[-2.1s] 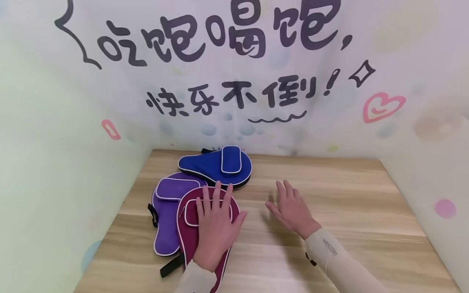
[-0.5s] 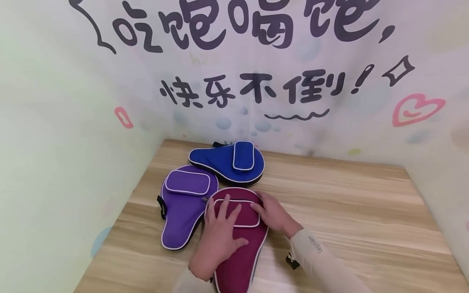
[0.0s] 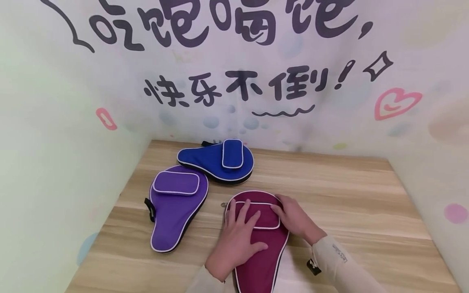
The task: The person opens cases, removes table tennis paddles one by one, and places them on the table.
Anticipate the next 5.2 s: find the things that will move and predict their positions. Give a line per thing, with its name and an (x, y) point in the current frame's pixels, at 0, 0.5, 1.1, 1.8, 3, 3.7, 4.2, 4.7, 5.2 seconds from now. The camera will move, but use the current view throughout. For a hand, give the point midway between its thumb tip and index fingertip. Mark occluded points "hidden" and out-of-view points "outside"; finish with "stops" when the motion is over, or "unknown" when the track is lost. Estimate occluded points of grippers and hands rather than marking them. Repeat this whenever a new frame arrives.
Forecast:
maroon paddle case: (258, 238) (276, 238) (277, 235) (277, 236) (280, 239) (282, 235) (282, 234) (282, 234) (282, 216)
left hand: (263, 227) (284, 244) (284, 247) unknown
right hand: (271, 199) (290, 203) (282, 191) (249, 196) (256, 195) (289, 195) (290, 196) (300, 199) (315, 198)

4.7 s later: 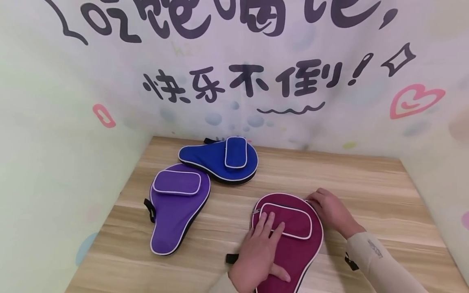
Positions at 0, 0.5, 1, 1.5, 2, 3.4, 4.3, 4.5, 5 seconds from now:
maroon paddle case: (287, 240) (288, 221) (291, 204) (293, 198) (293, 197) (293, 198) (293, 196) (292, 196) (292, 188)
left hand: (285, 249) (288, 222) (292, 204) (295, 196) unknown
right hand: (307, 202) (323, 201) (326, 213) (312, 236) (290, 251) (326, 183) (319, 195) stops

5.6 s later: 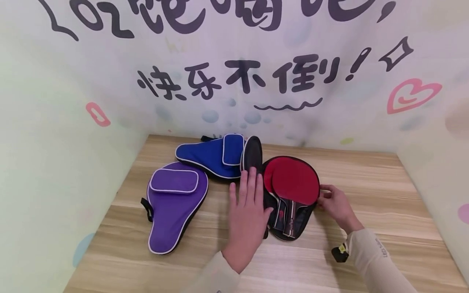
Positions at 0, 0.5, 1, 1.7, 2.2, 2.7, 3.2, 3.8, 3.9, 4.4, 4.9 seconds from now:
maroon paddle case: (275, 195) (266, 194) (266, 195) (265, 195) (265, 195) hidden hidden hidden hidden hidden hidden
red paddle with dark brown handle: (295, 187) (295, 187) (295, 187) (296, 187) (292, 184) (294, 182) (360, 167) (380, 175) (381, 176) (379, 177) (369, 177)
left hand: (266, 192) (252, 199) (248, 202) unknown
right hand: (316, 193) (316, 192) (320, 196) (286, 218) (294, 216) (310, 207) (368, 193) (389, 200) (390, 201) (391, 206) (339, 186)

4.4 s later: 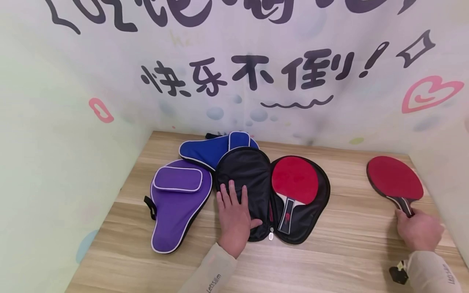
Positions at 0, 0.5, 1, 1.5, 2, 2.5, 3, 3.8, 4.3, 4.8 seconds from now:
red paddle with striped handle: (294, 186) (294, 186) (294, 186) (294, 185) (304, 182) (310, 179) (372, 169) (398, 177) stops
right hand: (403, 210) (348, 188) (287, 217) (285, 221) (311, 214) (326, 208) (382, 198) (410, 201) (408, 207) (408, 200)

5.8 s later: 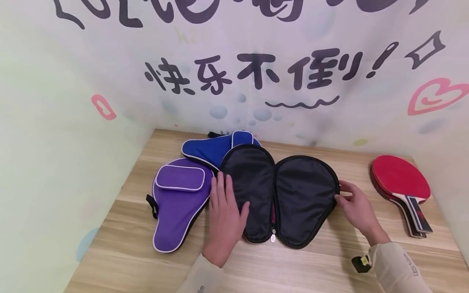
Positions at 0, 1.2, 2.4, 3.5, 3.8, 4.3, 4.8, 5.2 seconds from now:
maroon paddle case: (276, 195) (299, 200) (295, 203) stops
blue paddle case: (217, 149) (217, 149) (217, 149) (220, 153) (220, 153) (223, 153) (230, 153) (243, 152)
left hand: (238, 190) (300, 220) (260, 172) (196, 143) (194, 143) (195, 143) (203, 140) (217, 146)
right hand: (336, 186) (339, 182) (305, 166) (260, 152) (257, 152) (253, 156) (267, 154) (286, 148)

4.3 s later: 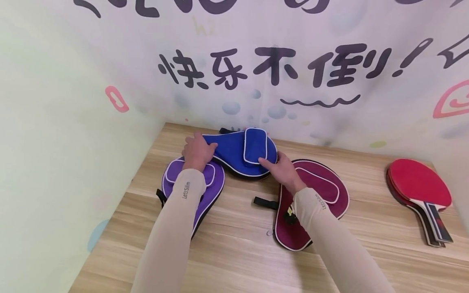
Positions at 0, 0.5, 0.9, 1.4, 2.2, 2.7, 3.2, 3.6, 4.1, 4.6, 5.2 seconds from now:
blue paddle case: (240, 151) (248, 151) (265, 150) (301, 166) (313, 210) (310, 215) (312, 220) stops
left hand: (207, 139) (215, 136) (230, 143) (261, 172) (294, 245) (292, 250) (297, 212) (315, 221) (313, 224) (318, 229) (318, 226)
right hand: (266, 155) (279, 153) (301, 148) (338, 152) (323, 169) (318, 173) (315, 169) (290, 165) (281, 170) (282, 174) (287, 164)

